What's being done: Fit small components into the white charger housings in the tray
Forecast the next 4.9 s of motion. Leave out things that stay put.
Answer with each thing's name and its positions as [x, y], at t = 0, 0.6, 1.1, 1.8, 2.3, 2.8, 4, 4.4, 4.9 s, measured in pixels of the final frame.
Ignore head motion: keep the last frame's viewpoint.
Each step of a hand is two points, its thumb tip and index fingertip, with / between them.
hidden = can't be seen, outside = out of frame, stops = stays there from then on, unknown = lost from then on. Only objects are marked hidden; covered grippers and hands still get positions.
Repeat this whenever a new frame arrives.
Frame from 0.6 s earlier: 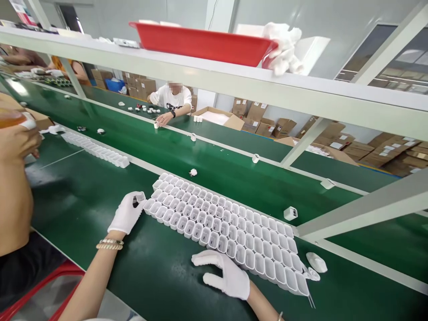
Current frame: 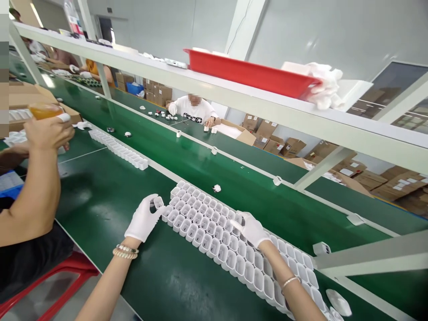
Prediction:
white charger housing: [156, 204] [156, 204] [179, 225] [212, 258] [211, 261] [213, 261] [210, 263] [209, 263] [220, 285]
small circuit board with white pad: [217, 188] [217, 188] [227, 198] [234, 253] [231, 254] [230, 255] [224, 254] [227, 257] [244, 281]
left hand: [162, 207]/[158, 198] [162, 207]/[155, 194] [180, 232]/[177, 209] [218, 268]/[218, 246] [220, 273]/[220, 248] [221, 271]/[222, 249] [224, 276]/[221, 252] [222, 279]/[217, 250] [225, 303]/[225, 257]
right hand: [232, 216]/[235, 212] [232, 201]/[233, 195] [231, 199]/[232, 195] [229, 273]/[225, 250] [227, 276]/[219, 254] [227, 275]/[221, 259] [214, 281]/[214, 261] [210, 284]/[213, 256] [228, 272]/[224, 284]

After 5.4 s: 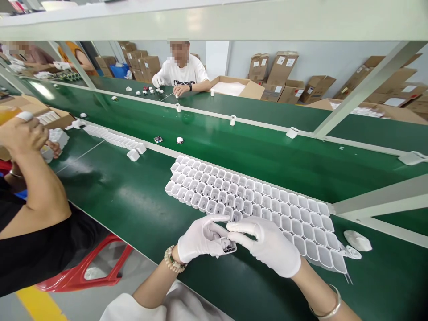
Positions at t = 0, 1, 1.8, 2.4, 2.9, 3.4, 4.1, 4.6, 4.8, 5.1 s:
white charger housing: [227, 244] [224, 245] [310, 225] outside stops
white charger housing: hidden hidden hidden [146, 173] [166, 193] [192, 196] [196, 198] [196, 194] [194, 197] [208, 177]
small circuit board with white pad: [179, 140] [179, 140] [179, 140] [181, 149] [175, 187] [212, 205] [214, 210] [209, 202] [207, 199] hidden
left hand: [231, 256]/[231, 219] [232, 255]/[233, 221] [172, 175]/[178, 174] [172, 172]/[171, 178] [206, 206]/[204, 188] [212, 219]/[215, 202] [213, 223]/[218, 207] [213, 222]/[212, 199] [217, 219]/[218, 209] [206, 201]/[212, 184]
right hand: [229, 231]/[236, 248] [228, 255]/[217, 233] unknown

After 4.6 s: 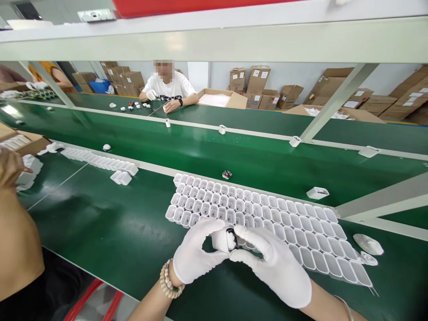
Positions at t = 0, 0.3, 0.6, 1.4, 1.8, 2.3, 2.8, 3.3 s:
white charger housing: [222, 239] [220, 241] [227, 209] [287, 198] [336, 189] stops
white charger housing: hidden hidden hidden [176, 178] [187, 170] [234, 217] [231, 218] [236, 222]
small circuit board with white pad: [227, 174] [227, 174] [227, 174] [251, 182] [260, 199] [297, 242] [296, 236] [280, 235]
left hand: [230, 252]/[227, 227] [234, 248]/[235, 238] [216, 226]/[223, 207] [181, 176]/[180, 172] [193, 178]/[189, 168] [224, 221]/[246, 205] [227, 224]/[244, 212] [226, 225]/[244, 216]
right hand: [230, 254]/[229, 236] [225, 255]/[224, 237] [229, 203]/[228, 201] [244, 182]/[244, 179] [253, 203]/[251, 186] [261, 238]/[264, 221] [262, 235]/[266, 219] [255, 234]/[252, 217]

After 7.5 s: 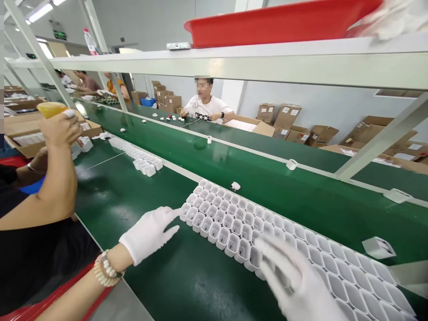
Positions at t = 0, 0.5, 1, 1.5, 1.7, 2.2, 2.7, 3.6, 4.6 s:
white charger housing: [184, 212] [183, 214] [231, 201] [287, 242] [283, 241] [281, 239] [280, 243] [280, 242] [282, 245]
small circuit board with white pad: [235, 185] [247, 191] [266, 202] [376, 269] [376, 269] [362, 260] [326, 260] [397, 288] [378, 287]
left hand: [177, 227]/[185, 218] [181, 219]/[178, 225] [226, 212]/[237, 197] [255, 235]/[313, 233] [255, 234]/[310, 225] [254, 234]/[300, 229] [255, 236]/[298, 227] [254, 237]/[299, 234] [261, 238]/[301, 239]
right hand: [263, 266]/[255, 240] [244, 193]/[243, 187] unknown

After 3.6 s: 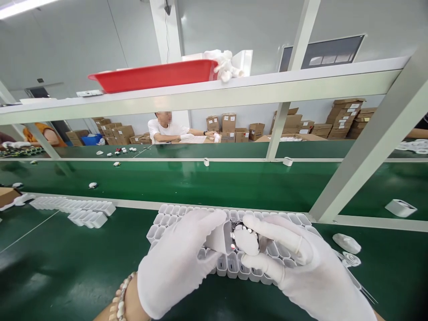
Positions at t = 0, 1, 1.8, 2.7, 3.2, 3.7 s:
white charger housing: [219, 238] [220, 240] [225, 246] [223, 242] [232, 247] [233, 256]
small circuit board with white pad: [245, 240] [246, 244] [241, 246] [234, 240] [237, 247] hidden
left hand: [202, 245]/[226, 225] [206, 242]/[228, 228] [216, 249]/[236, 230] [215, 246]/[237, 228] [233, 257]/[219, 220] [244, 284]/[236, 228]
right hand: [249, 245]/[239, 234] [247, 251]/[245, 263] [233, 258]/[233, 246] [226, 252]/[227, 250] [233, 256]/[226, 249] [227, 240]/[221, 248]

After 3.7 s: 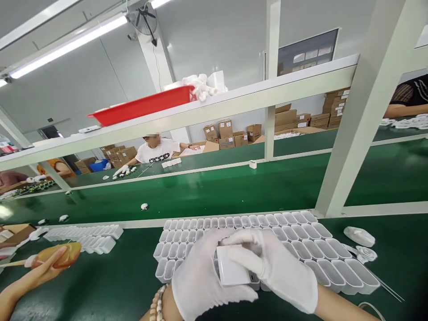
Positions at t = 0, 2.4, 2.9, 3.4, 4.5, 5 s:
white charger housing: [233, 265] [244, 209] stops
white charger housing: hidden [163, 254] [150, 238] [165, 221] [199, 249] [199, 251]
small circuit board with white pad: [144, 207] [144, 207] [154, 213] [72, 236] [198, 244] [205, 244]
left hand: [250, 294]/[236, 236] [157, 265]/[163, 259] [153, 240]/[152, 246] [168, 227]/[165, 217] [182, 259]/[204, 235] [186, 259]/[204, 234]
right hand: [224, 249]/[221, 257] [201, 204]/[201, 200] [184, 207]/[185, 204] [189, 209]/[194, 204] [214, 261]/[204, 235] [215, 263]/[204, 237]

